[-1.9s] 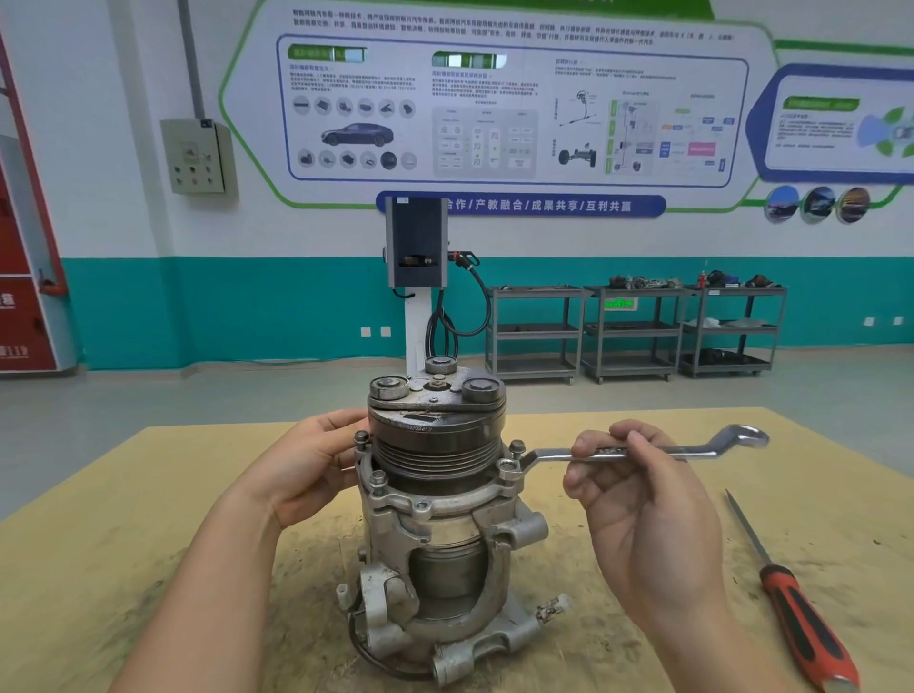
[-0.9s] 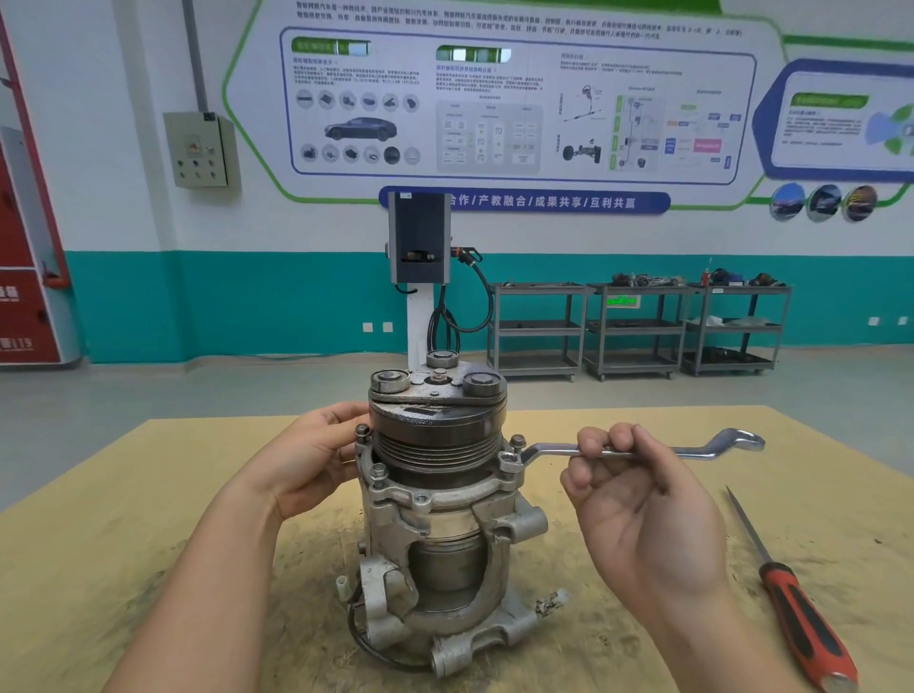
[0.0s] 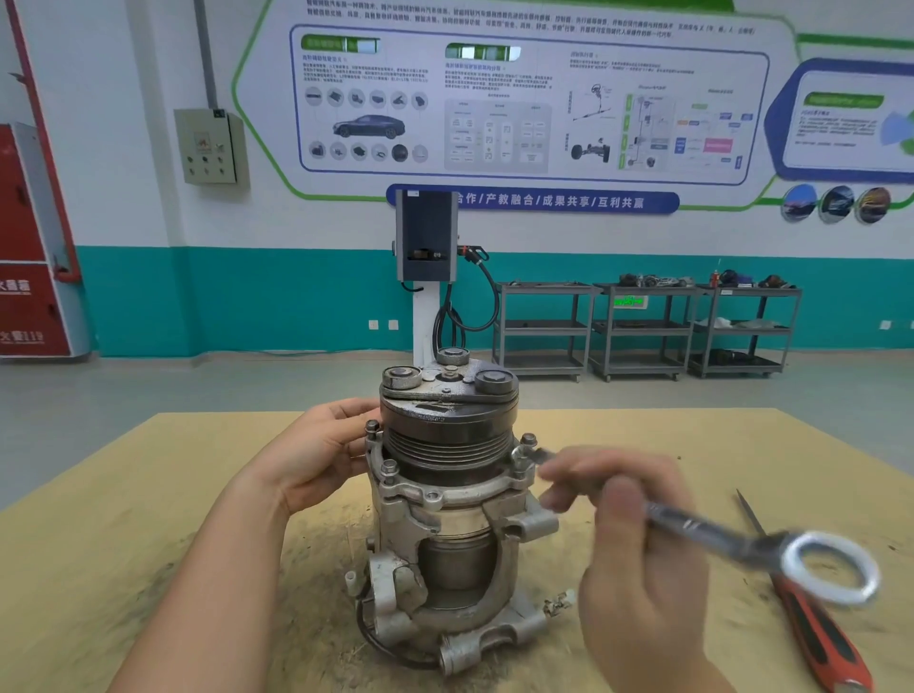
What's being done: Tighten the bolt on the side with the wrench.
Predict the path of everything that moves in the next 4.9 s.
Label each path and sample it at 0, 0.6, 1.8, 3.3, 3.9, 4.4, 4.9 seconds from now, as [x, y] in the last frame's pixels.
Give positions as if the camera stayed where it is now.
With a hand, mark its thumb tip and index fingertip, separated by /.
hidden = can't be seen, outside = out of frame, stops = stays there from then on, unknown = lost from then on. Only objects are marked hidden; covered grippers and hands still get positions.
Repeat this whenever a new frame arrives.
silver offset ring wrench: [678, 523] [648, 443] [638, 452] [629, 556] [652, 447] [637, 431] [613, 431]
left hand: [391, 422]/[408, 414] [389, 426]/[409, 413] [390, 434]/[409, 415] [387, 435]/[407, 417] [389, 432]/[411, 417] [385, 416]/[409, 412] [383, 397]/[400, 398]
right hand: [614, 471]/[567, 471] [654, 416]/[625, 417] [626, 436]/[627, 427] [560, 494]/[528, 497] [632, 430]/[631, 420] [615, 414]/[611, 403] [601, 419]/[603, 411]

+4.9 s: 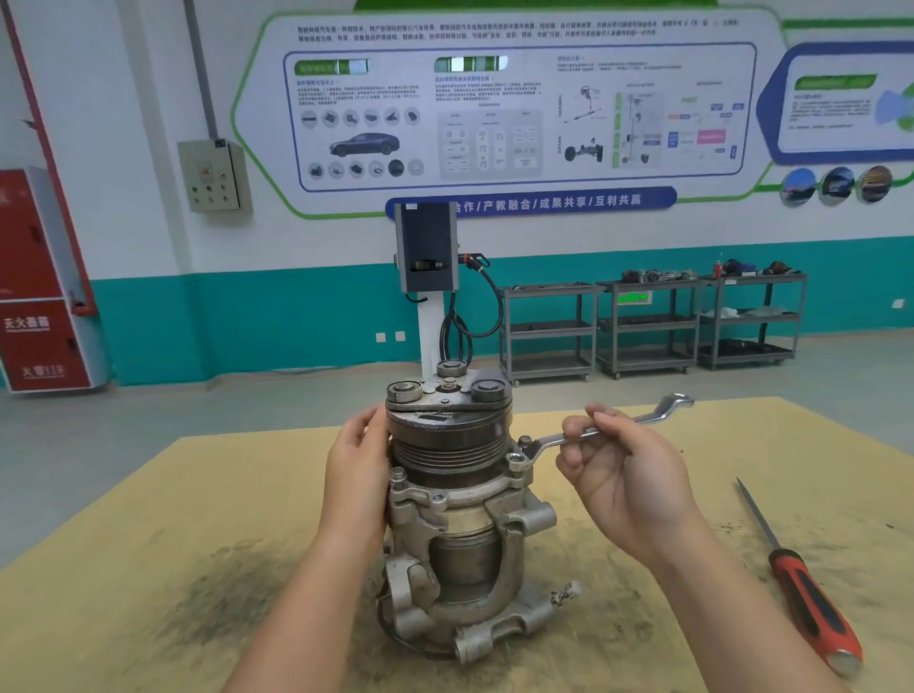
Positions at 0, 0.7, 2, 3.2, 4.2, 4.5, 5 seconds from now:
silver offset ring wrench: [603, 429] [527, 548] [652, 460] [644, 446] [635, 442] [629, 441] [658, 488]
left hand: [389, 409]/[406, 410] [379, 426]/[396, 428] [383, 435]/[396, 424] [375, 430]/[392, 414] [375, 436]/[394, 416] [376, 434]/[398, 417] [377, 438]/[403, 423]
right hand: [592, 418]/[592, 411] [490, 505]/[491, 501] [616, 427]/[617, 425] [620, 427]/[615, 419] [613, 426]/[611, 424] [613, 426]/[611, 424] [632, 439]/[608, 445]

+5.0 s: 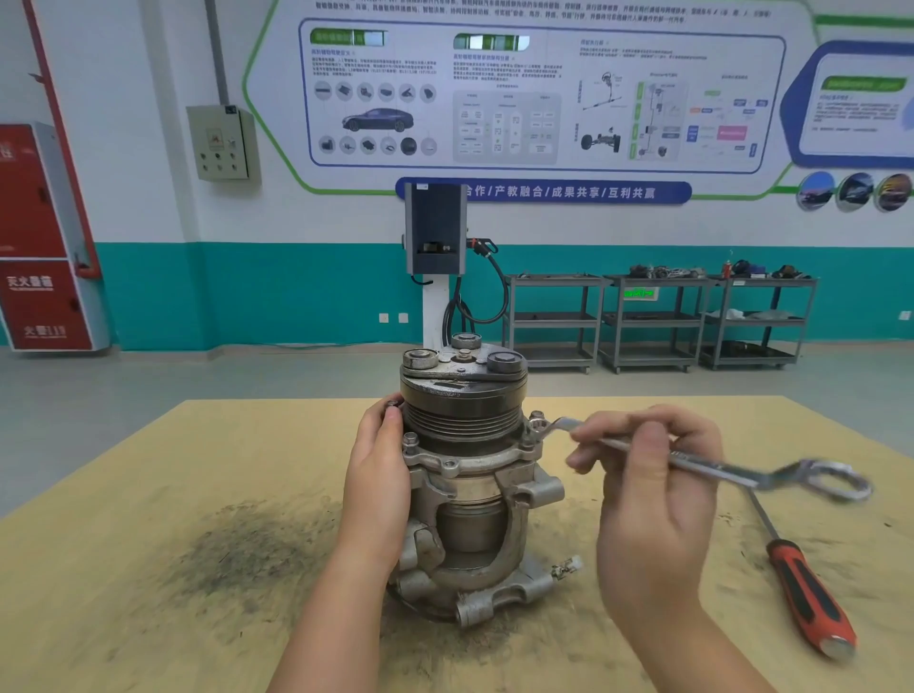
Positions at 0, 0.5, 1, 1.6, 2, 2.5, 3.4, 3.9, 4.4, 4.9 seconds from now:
silver offset ring wrench: [678, 462] [644, 424] [658, 491] [649, 425] [640, 418] [555, 515] [537, 525] [655, 428] [553, 530] [663, 441]
right hand: [654, 413]/[630, 417] [627, 404]/[625, 400] [590, 433]/[603, 407] [632, 400]/[650, 393] [642, 397]/[629, 402] [514, 482]/[507, 463] [507, 487]/[500, 476] [657, 407]/[625, 408] [523, 483]/[504, 480] [636, 426]/[631, 416]

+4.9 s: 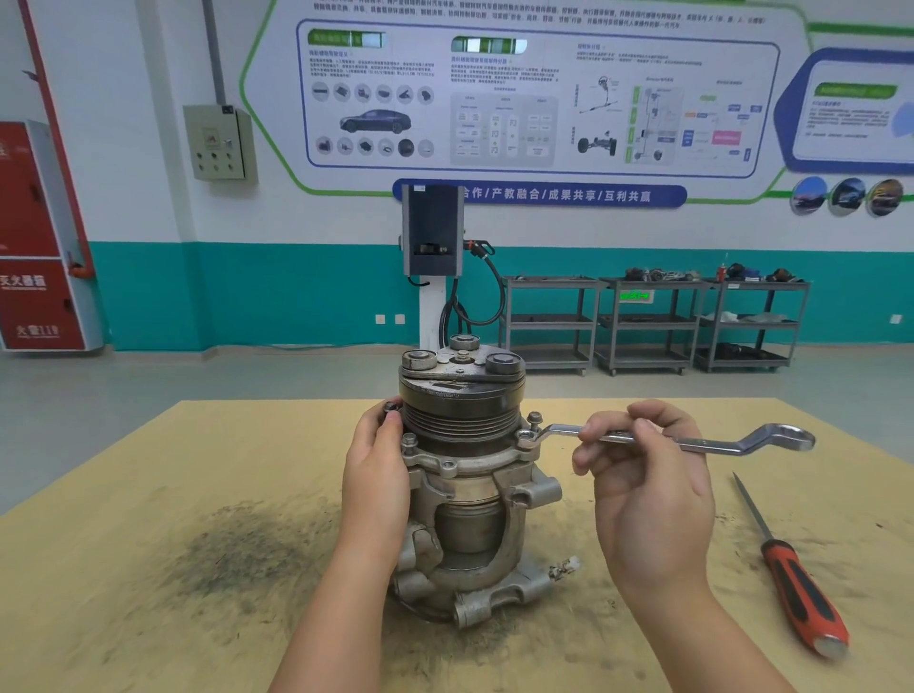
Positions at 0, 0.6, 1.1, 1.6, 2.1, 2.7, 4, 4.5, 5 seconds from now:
silver offset ring wrench: [660, 442] [548, 525] [656, 434] [514, 521] [662, 437] [523, 546] [681, 461] [653, 435] [674, 476]
right hand: [634, 427]/[629, 417] [517, 485]/[503, 483] [635, 418]/[619, 423] [488, 488]/[483, 489] [642, 416]/[620, 424] [488, 497]/[480, 499] [655, 428]/[623, 432] [625, 419]/[617, 421] [625, 434]/[601, 436]

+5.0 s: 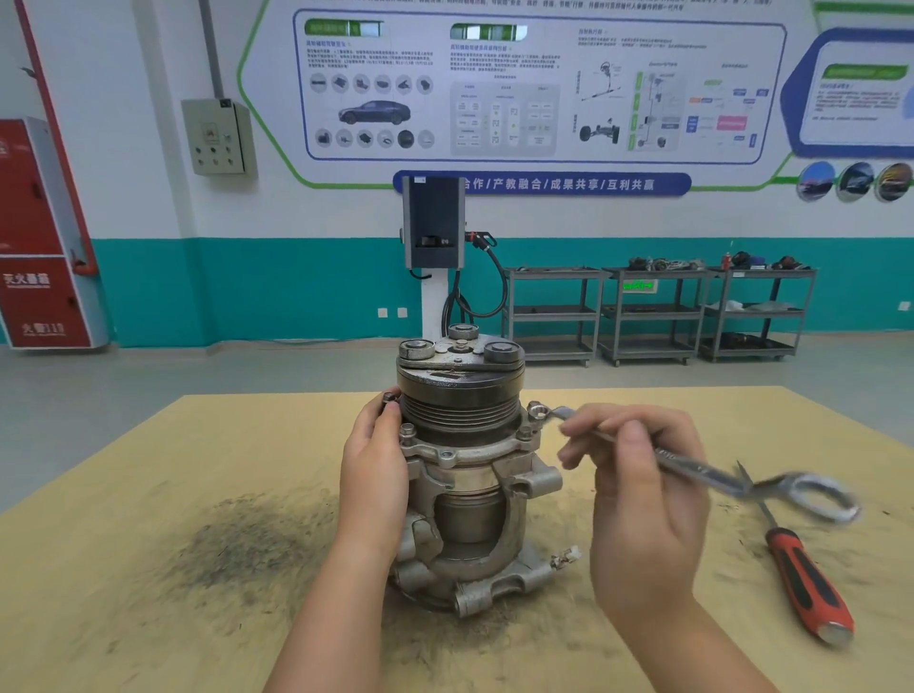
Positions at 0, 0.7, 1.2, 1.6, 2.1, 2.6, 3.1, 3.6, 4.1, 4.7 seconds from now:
silver offset ring wrench: [674, 463] [635, 490] [672, 426] [667, 444] [679, 428] [631, 490] [667, 431] [657, 475] [680, 432] [656, 429]
left hand: [388, 400]/[409, 391] [388, 399]/[408, 390] [389, 401]/[409, 391] [389, 400]/[410, 391] [389, 401]/[411, 390] [388, 404]/[412, 390] [384, 404]/[408, 380] [397, 381]/[438, 392] [370, 409]/[399, 412] [377, 396]/[413, 390]
right hand: [624, 421]/[600, 424] [576, 442]/[544, 450] [633, 403]/[623, 409] [623, 416]/[606, 419] [641, 397]/[627, 406] [566, 438]/[529, 440] [621, 407]/[609, 404] [595, 434]/[571, 435] [644, 412]/[647, 405] [617, 410]/[618, 402]

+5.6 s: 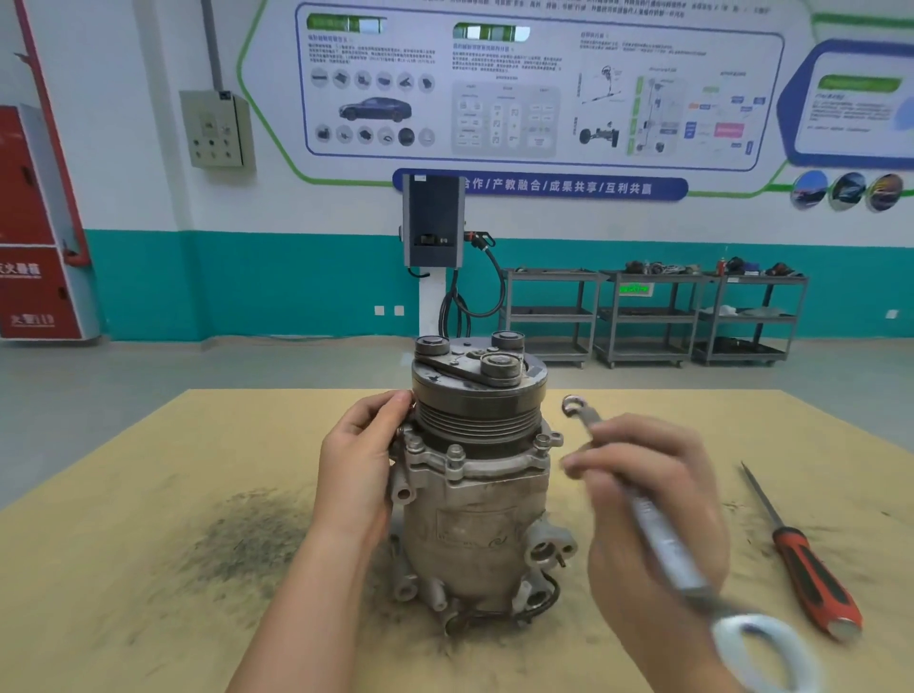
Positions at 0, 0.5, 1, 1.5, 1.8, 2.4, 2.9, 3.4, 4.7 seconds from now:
silver offset ring wrench: [654, 529] [677, 419] [605, 532] [664, 417] [650, 522] [675, 420] [546, 561] [675, 420] [623, 369]
metal AC compressor with pulley: [474, 484] [474, 481] [471, 482] [476, 479] [476, 480] [477, 480] [473, 479] [473, 481] [493, 436]
left hand: [406, 397]/[415, 399] [397, 401]/[425, 392] [391, 405]/[424, 394] [388, 399]/[416, 394] [389, 404]/[415, 394] [404, 403]/[414, 399] [406, 402]/[419, 398] [381, 398]/[420, 401] [520, 440]/[434, 334]
right hand: [595, 456]/[576, 454] [666, 394]/[668, 393] [548, 485]/[548, 452] [649, 403]/[652, 398] [581, 470]/[559, 463] [649, 401]/[651, 401] [510, 512]/[514, 483] [654, 404]/[666, 386] [611, 357]/[616, 351]

